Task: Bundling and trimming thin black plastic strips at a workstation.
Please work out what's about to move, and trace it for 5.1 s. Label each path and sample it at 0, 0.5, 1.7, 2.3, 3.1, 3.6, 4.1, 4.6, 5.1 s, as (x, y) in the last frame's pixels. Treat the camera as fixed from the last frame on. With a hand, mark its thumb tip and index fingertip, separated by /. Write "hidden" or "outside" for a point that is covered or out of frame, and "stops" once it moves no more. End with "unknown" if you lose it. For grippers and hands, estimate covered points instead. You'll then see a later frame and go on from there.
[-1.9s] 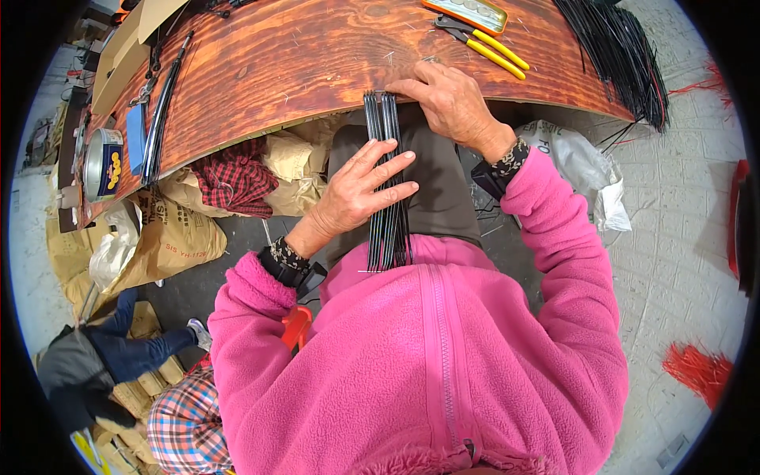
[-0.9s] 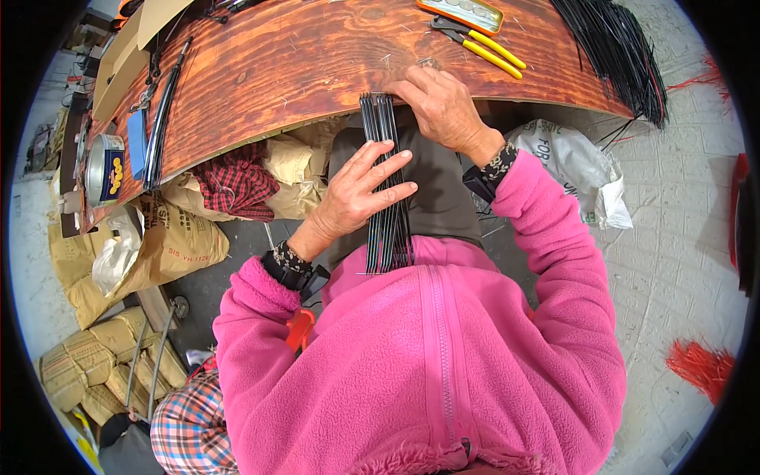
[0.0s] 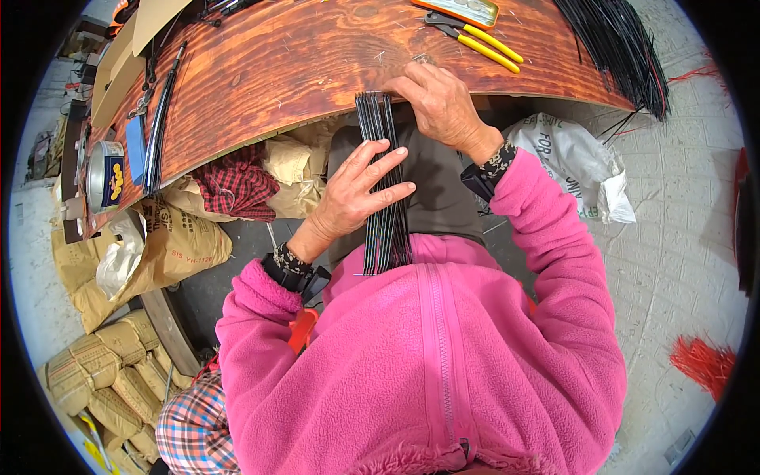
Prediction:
bundle of thin black strips: (384, 183) (384, 183) (385, 183) (385, 180) (375, 156) (350, 127) (358, 177) (354, 164) (357, 169)
left hand: (387, 198)/(408, 184) (386, 198)/(408, 185) (391, 198)/(407, 184) (392, 181)/(408, 168) (376, 149)/(392, 139) (348, 128)/(358, 107) (382, 196)/(389, 190) (378, 181)/(389, 165) (383, 188)/(391, 183)
right hand: (412, 96)/(392, 85) (411, 98)/(392, 87) (394, 94)/(386, 85) (406, 85)/(400, 77) (402, 71)/(409, 66) (384, 46)/(381, 37) (352, 77)/(308, 109) (352, 79)/(308, 100) (349, 80)/(305, 102)

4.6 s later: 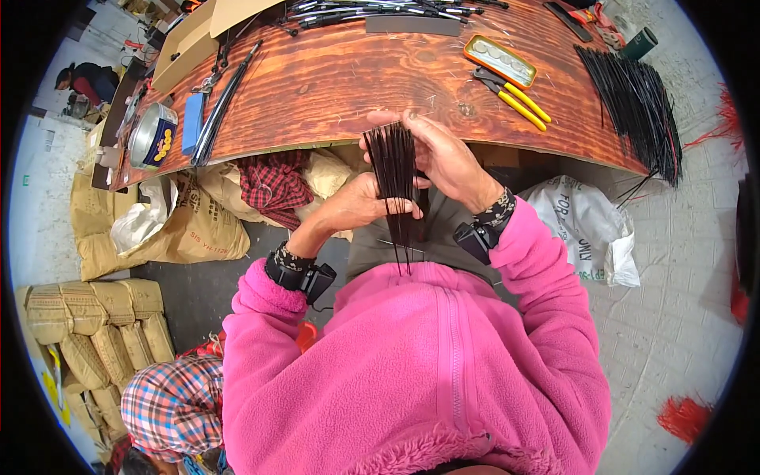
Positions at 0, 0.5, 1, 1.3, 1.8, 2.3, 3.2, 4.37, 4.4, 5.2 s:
bundle of thin black strips: (395, 184) (397, 188) (399, 188) (405, 189) (398, 194) (408, 186) (475, 141) (473, 150) (473, 148) (493, 140)
silver shaft with black ends: hidden hidden hidden hidden hidden hidden (382, 9) (388, 26) (394, 23) (371, 29)
left hand: (412, 204)/(423, 193) (415, 210)/(422, 208) (415, 213)/(420, 214) (420, 220)/(420, 217) (415, 233)/(413, 226) (416, 228)/(415, 224) (340, 31)/(339, 23) (347, 31)/(362, 42) (358, 33)/(372, 43) (331, 23)/(329, 13)
right hand: (410, 111)/(369, 121) (408, 111)/(367, 122) (398, 133)/(371, 144) (406, 124)/(377, 137) (385, 163)/(371, 170) (401, 161)/(387, 177) (473, 94)/(460, 109) (472, 100)/(456, 116) (472, 99)/(457, 115) (489, 96)/(473, 113)

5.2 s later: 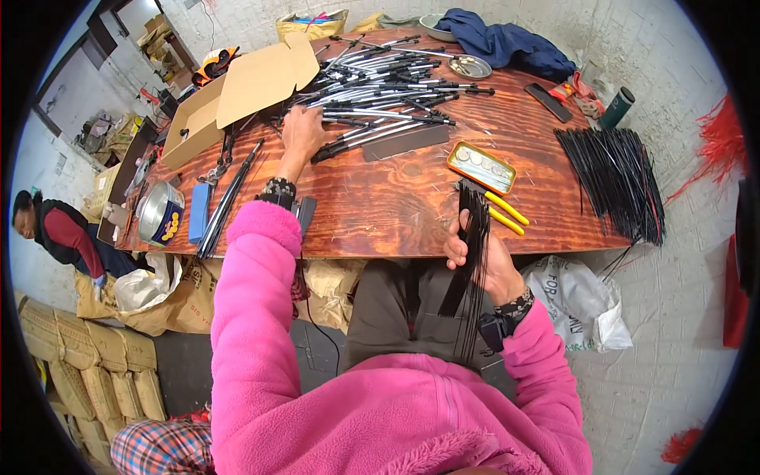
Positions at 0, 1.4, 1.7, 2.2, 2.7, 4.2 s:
bundle of thin black strips: (470, 255) (425, 286) (399, 299) (396, 292) (389, 305) (387, 306)
metal shaft with black end cap: hidden (395, 282) (374, 296) (353, 295) (361, 311) (360, 312)
left hand: (327, 125)/(325, 114) (371, 325)/(385, 318) (353, 248)/(355, 217) (336, 253)/(337, 223) (348, 270)/(350, 241) (348, 272)/(348, 245)
right hand: (467, 212)/(453, 231) (415, 251)/(404, 275) (386, 265)/(377, 289) (385, 256)/(375, 281) (374, 274)/(370, 300) (373, 273)/(367, 304)

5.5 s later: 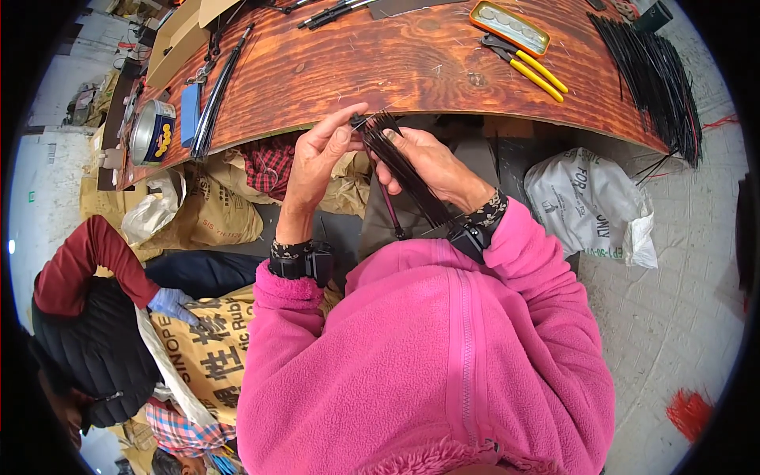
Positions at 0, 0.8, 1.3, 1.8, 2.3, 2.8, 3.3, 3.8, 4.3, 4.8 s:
bundle of thin black strips: (406, 172) (406, 168) (398, 165) (372, 150) (348, 134) (352, 157) (349, 162) (349, 177) stops
metal shaft with black end cap: (381, 182) (385, 177) (379, 172) (360, 155) (339, 136) (343, 158) (337, 164) (340, 180) stops
left hand: (348, 127)/(362, 106) (366, 128)/(366, 102) (360, 126)/(360, 101) (334, 111)/(334, 88) (301, 89)/(300, 75) (311, 111)/(310, 94) (307, 122)/(305, 99) (309, 143)/(311, 122) (311, 138)/(313, 114) (310, 145)/(314, 123)
right hand: (387, 129)/(375, 155) (389, 125)/(377, 144) (381, 127)/(369, 144) (355, 111)/(344, 135) (320, 90)/(311, 110) (329, 123)/(338, 135) (331, 134)/(327, 135) (329, 152)/(348, 161) (338, 152)/(357, 156) (340, 155)/(351, 157)

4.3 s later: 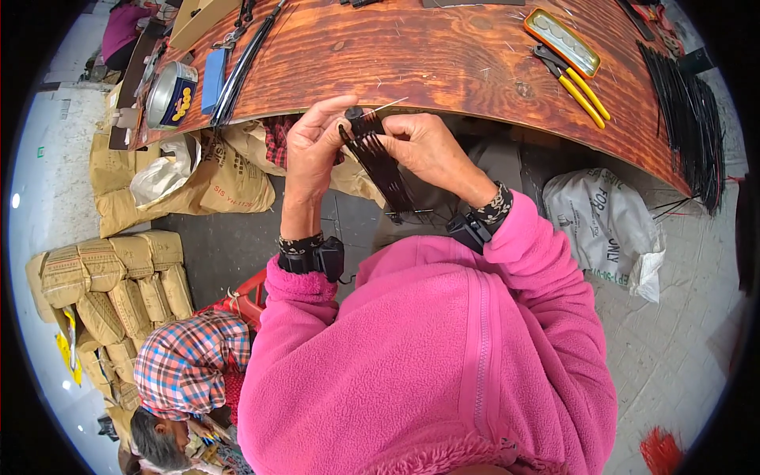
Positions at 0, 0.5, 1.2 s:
metal shaft with black end cap: (375, 167) (374, 171) (378, 183)
left hand: (347, 124)/(351, 98) (344, 130)/(351, 107) (345, 141)/(356, 125)
right hand: (372, 142)/(391, 148) (374, 145)/(384, 148) (372, 158)/(392, 169)

